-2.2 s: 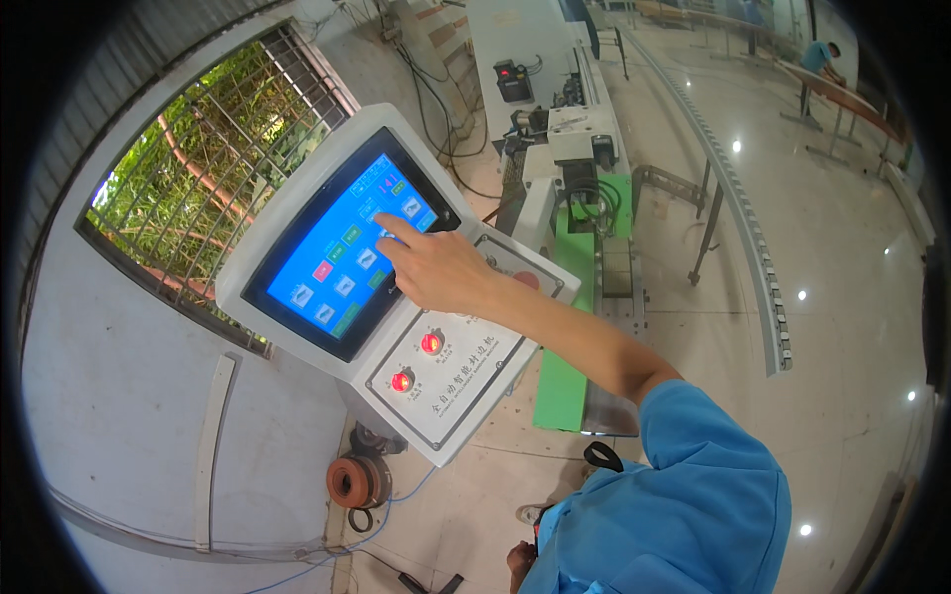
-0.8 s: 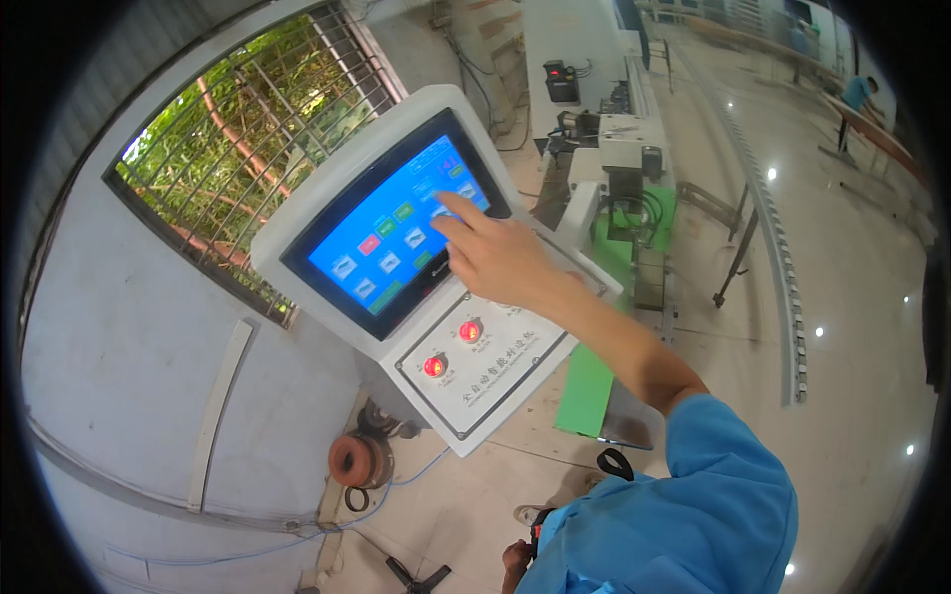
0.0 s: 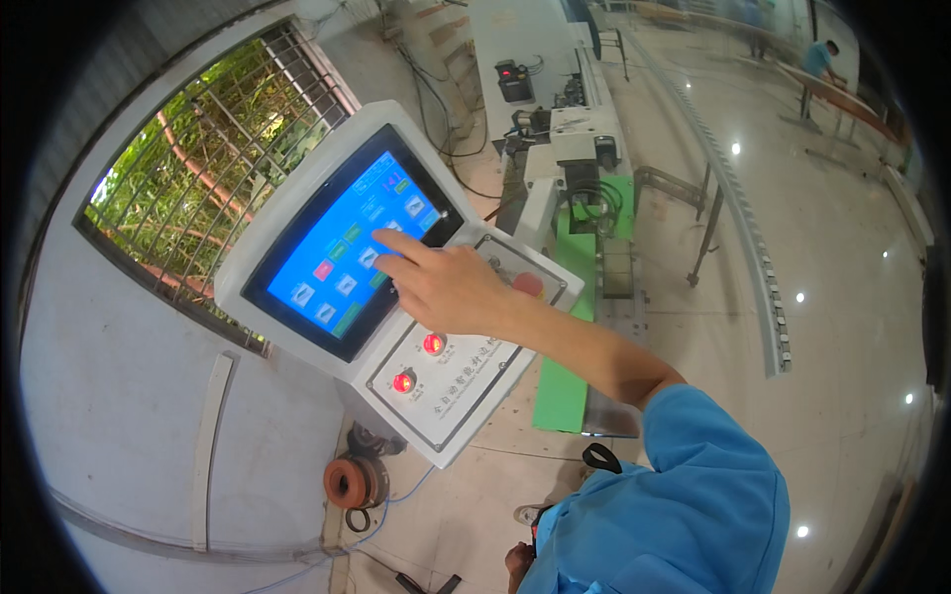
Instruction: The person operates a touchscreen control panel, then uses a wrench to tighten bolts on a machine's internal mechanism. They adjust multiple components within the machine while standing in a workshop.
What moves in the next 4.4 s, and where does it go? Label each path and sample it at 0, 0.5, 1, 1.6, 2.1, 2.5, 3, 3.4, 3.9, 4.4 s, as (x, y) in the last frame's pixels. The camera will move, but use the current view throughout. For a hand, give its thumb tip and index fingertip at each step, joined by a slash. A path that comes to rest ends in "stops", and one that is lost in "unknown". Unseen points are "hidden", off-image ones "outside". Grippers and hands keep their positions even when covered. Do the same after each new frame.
left hand: (527, 541)/(530, 549) (536, 542)/(532, 548) (531, 544)/(529, 553) (513, 543)/(510, 544) outside (199, 551)/(188, 530) (198, 381)/(211, 378) (217, 330)/(220, 337) (247, 249)/(246, 256) (282, 215)/(281, 218)
right hand: (406, 288)/(388, 265) (405, 263)/(391, 239) (405, 272)/(390, 251) (433, 381)/(402, 367) (394, 565)/(395, 557) (350, 505)/(356, 498) (334, 371)/(340, 365) (376, 336)/(384, 333) (383, 318)/(393, 317) (392, 288)/(400, 286)

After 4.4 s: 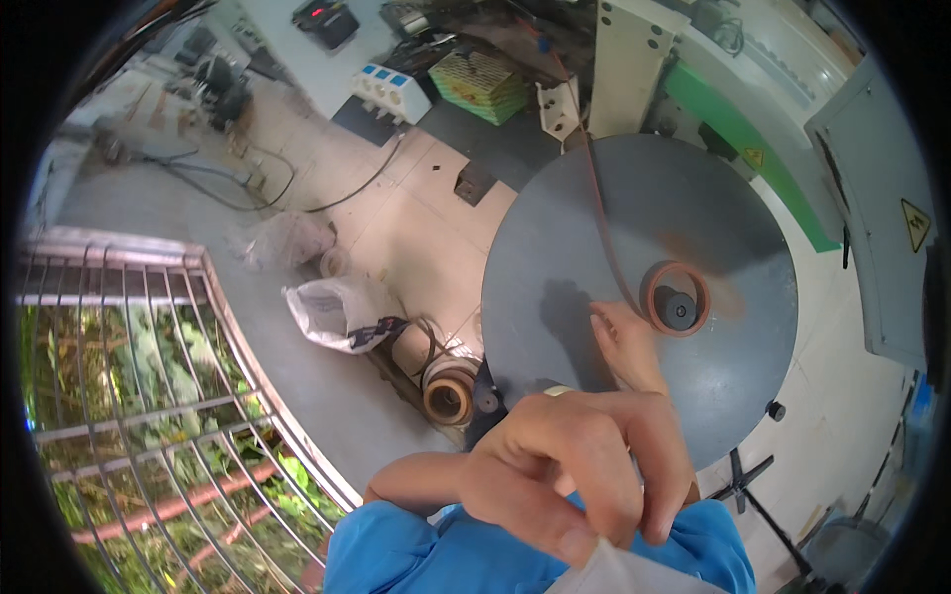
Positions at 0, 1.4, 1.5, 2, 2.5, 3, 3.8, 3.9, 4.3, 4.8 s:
black wrench-like lever handle: hidden (461, 4) (461, 4) (472, 12) (477, 21) (472, 22) (471, 11) (471, 7) outside outside
left hand: (548, 553)/(587, 557) (439, 41)/(445, 47) (453, 33)/(455, 38) (478, 23)/(480, 32) (482, 27)/(490, 36) (473, 22)/(482, 30) (472, 5)/(477, 9) stops
right hand: (598, 320)/(597, 305) (459, 64)/(469, 61) (460, 56)/(471, 53) (473, 48)/(482, 48) (472, 24)/(482, 24) (478, 23)/(487, 26) (395, 124)/(400, 116) (388, 137)/(391, 132) (377, 171)/(378, 171) (377, 191)/(378, 193)

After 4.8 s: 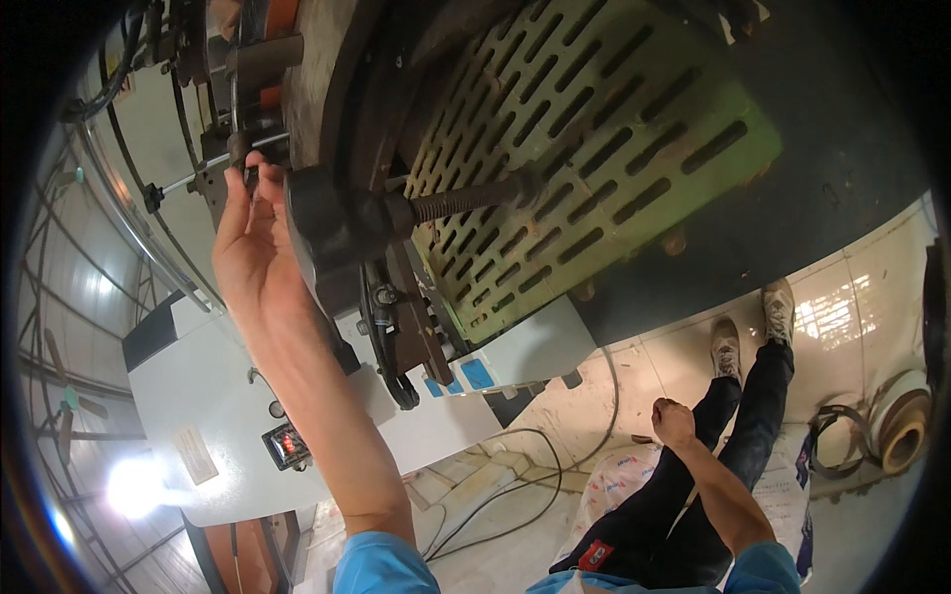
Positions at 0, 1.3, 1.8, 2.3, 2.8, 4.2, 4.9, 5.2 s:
black wrench-like lever handle: (250, 177) (301, 155) (274, 169) (282, 164) (266, 171) (251, 211) (270, 207) (273, 187)
left hand: (225, 180)/(248, 161) (315, 144)/(340, 125) (317, 131)/(335, 105) (349, 118)/(343, 113) (319, 123)/(341, 124) (281, 189)/(321, 188) (303, 181)/(323, 170) (279, 189)/(302, 166)
right hand: (654, 413)/(658, 411) (230, 376)/(192, 304) (323, 107)/(321, 65) (323, 95)/(331, 62) (320, 93)/(328, 71) (306, 177)/(302, 150) (300, 174)/(297, 146) (305, 160)/(304, 135)

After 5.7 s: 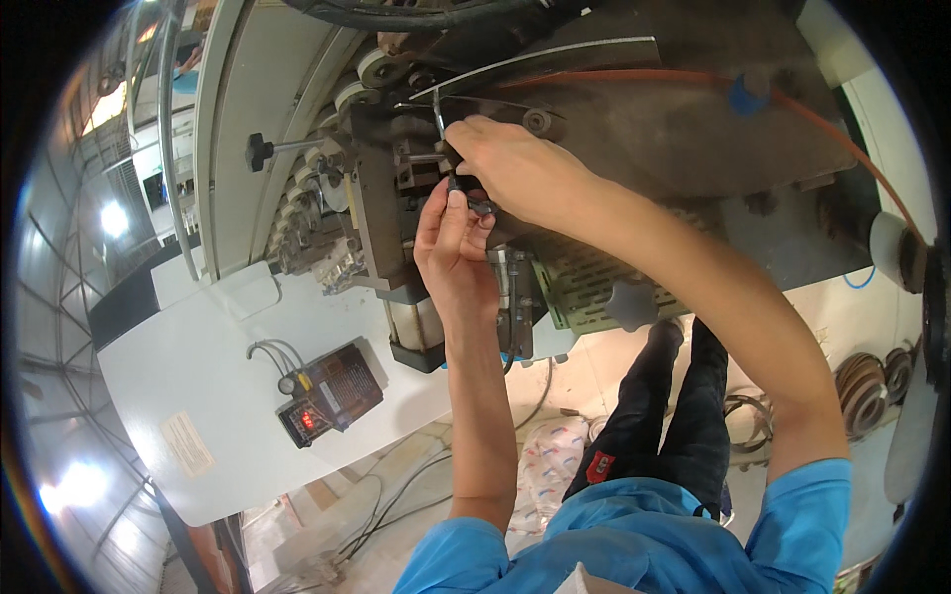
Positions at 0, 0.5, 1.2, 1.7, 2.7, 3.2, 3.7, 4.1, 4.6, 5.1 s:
black wrench-like lever handle: (473, 198) (471, 188) (476, 186) (475, 188) (465, 193) (458, 200) (440, 204) (421, 216) (472, 188) (456, 197)
left hand: (452, 196)/(452, 180) (493, 189)/(457, 177) (500, 188)/(467, 176) (500, 185)/(481, 174) (492, 197)/(488, 193) (487, 201)/(492, 191) (438, 216)/(422, 203) (442, 206)/(420, 195) (439, 201)/(457, 195) (477, 186)/(469, 183)
right hand: (474, 167)/(466, 147) (476, 162)/(472, 135) (480, 162)/(474, 131) (482, 161)/(471, 131) (462, 166)/(451, 134) (454, 168)/(441, 133) (452, 165)/(435, 130) (456, 160)/(438, 128) (455, 165)/(436, 130) (456, 159)/(452, 127)

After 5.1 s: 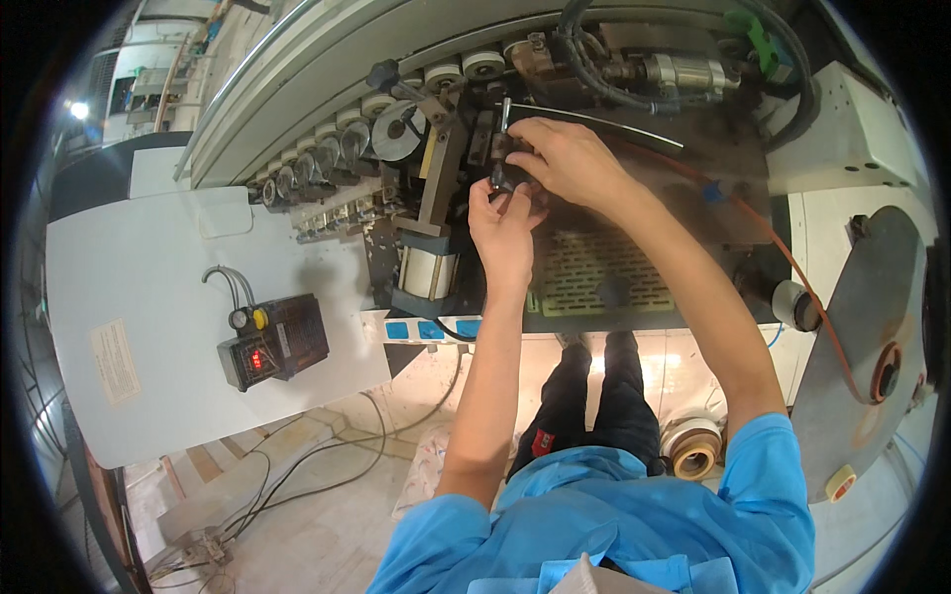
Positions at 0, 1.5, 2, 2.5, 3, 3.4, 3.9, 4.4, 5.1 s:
black wrench-like lever handle: (499, 186) (503, 175) (483, 184) (473, 185) (481, 188) (488, 187) (481, 189) (473, 188) (468, 183)
left hand: (521, 184)/(511, 179) (493, 183)/(513, 185) (472, 186)/(490, 170) (487, 180)/(499, 174) (505, 184)/(500, 179) (506, 186)/(496, 178) (501, 182)/(497, 179) (498, 181)/(496, 174) (494, 178)/(487, 172)
right hand: (517, 159)/(521, 135) (518, 163)/(519, 139) (518, 163)/(519, 138) (518, 165)/(521, 142) (519, 173)/(520, 151) (519, 171)/(522, 148) (519, 174)/(520, 151) (510, 182)/(516, 159) (507, 173)/(510, 158)

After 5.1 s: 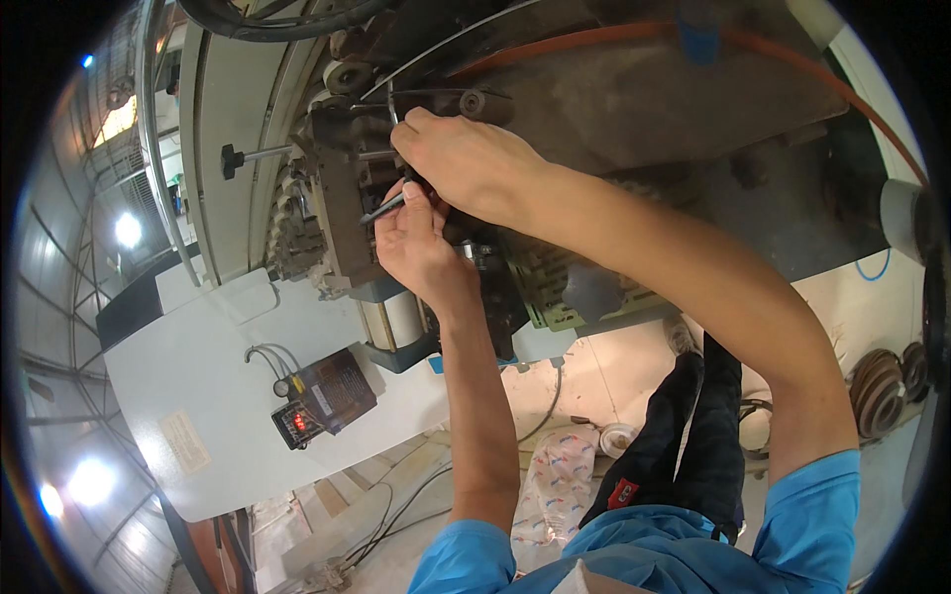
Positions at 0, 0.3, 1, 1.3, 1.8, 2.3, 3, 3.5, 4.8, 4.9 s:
black wrench-like lever handle: (386, 206) (387, 208) (405, 201) (424, 192) (447, 187) (453, 186) (468, 185) (470, 177) (443, 187) (439, 190)
left hand: (410, 186)/(411, 181) (410, 186)/(413, 181) (429, 185)/(416, 178) (437, 181)/(421, 176) (446, 180)/(429, 172) (427, 175)/(455, 178) (432, 168)/(473, 174) stops
right hand: (421, 174)/(422, 152) (419, 180)/(426, 153) (447, 173)/(425, 140) (450, 170)/(433, 141) (455, 161)/(431, 129) (460, 154)/(434, 128) (533, 108)/(514, 86) (671, 34)/(665, 20) (668, 37)/(660, 27) (668, 39)/(661, 28)

